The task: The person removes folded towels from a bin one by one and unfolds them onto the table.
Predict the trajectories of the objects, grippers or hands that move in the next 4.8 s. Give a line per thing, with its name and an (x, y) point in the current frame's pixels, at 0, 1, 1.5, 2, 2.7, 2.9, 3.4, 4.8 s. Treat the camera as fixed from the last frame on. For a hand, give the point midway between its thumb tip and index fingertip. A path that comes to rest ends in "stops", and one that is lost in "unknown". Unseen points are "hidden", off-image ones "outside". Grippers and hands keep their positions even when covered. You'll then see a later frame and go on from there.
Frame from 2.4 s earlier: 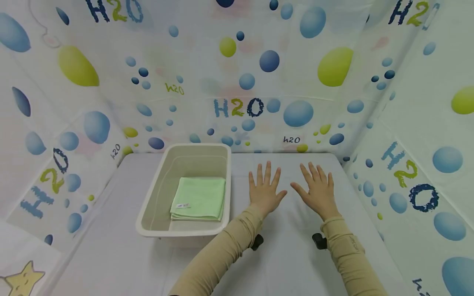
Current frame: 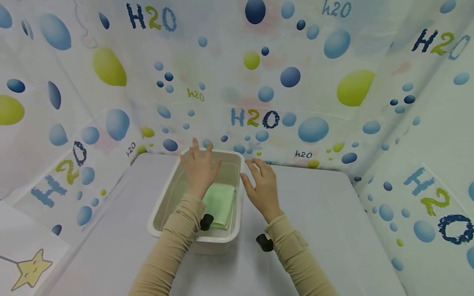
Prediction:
left hand: (210, 152) (176, 159) stops
right hand: (239, 168) (213, 160) (203, 150) (187, 153) (190, 157) (191, 160) unknown

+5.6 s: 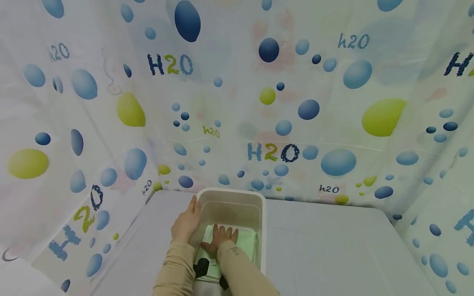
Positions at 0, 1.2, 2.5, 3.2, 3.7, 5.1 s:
light green towel: (230, 251) (226, 252) (222, 231) (222, 224) (223, 218) (233, 236)
left hand: (190, 198) (189, 198) (188, 195) (188, 189) (201, 192) (210, 239)
right hand: (203, 233) (200, 240) (207, 211) (216, 192) (221, 186) (246, 199)

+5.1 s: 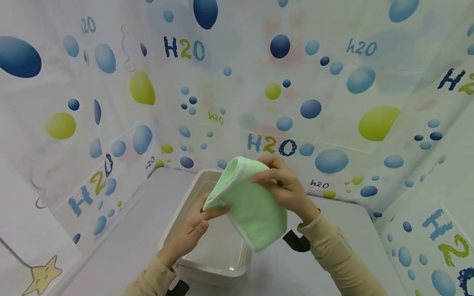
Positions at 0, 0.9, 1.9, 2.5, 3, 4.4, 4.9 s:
light green towel: (250, 202) (258, 202) (296, 213) (302, 223) (303, 232) (290, 231) (287, 231)
left hand: (214, 214) (233, 227) (267, 212) (280, 219) (280, 230) (268, 227) (268, 229)
right hand: (250, 182) (269, 181) (307, 199) (310, 213) (309, 222) (297, 226) (295, 230)

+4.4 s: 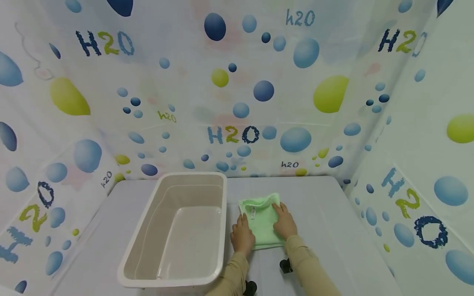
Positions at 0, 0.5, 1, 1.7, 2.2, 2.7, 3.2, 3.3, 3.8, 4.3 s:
left hand: (242, 222) (242, 224) (240, 228) (246, 237) stops
right hand: (271, 214) (269, 218) (266, 218) (252, 219) (246, 221) (243, 225) (244, 222) (245, 216) stops

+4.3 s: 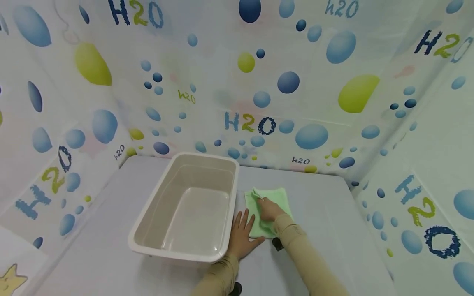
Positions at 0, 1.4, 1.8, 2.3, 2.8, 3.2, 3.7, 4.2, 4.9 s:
light green towel: (269, 214) (287, 215) (290, 214) (290, 213) (287, 218) (288, 221) (289, 221) (281, 220) (266, 219)
left hand: (253, 227) (253, 227) (253, 227) (252, 226) (261, 245) (251, 228) (247, 220) (241, 226) (237, 245)
right hand: (254, 207) (312, 205) (280, 203) (282, 210) (279, 214) (297, 225) (303, 227) (295, 218) (275, 206)

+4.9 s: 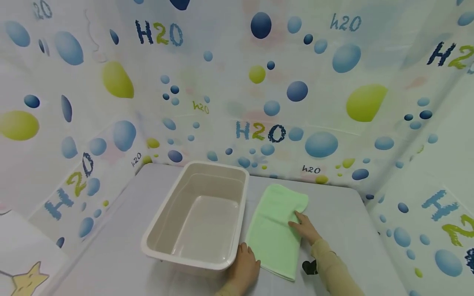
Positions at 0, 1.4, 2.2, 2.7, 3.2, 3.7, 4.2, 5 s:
light green towel: (278, 229) (276, 228) (273, 227) (274, 228) (276, 228) (277, 228) (278, 228) (294, 231)
left hand: (248, 255) (251, 233) (245, 227) (242, 225) (244, 228) (248, 231) stops
right hand: (287, 216) (266, 221) (245, 213) (251, 215) (261, 215) (277, 217) (293, 220) (326, 232)

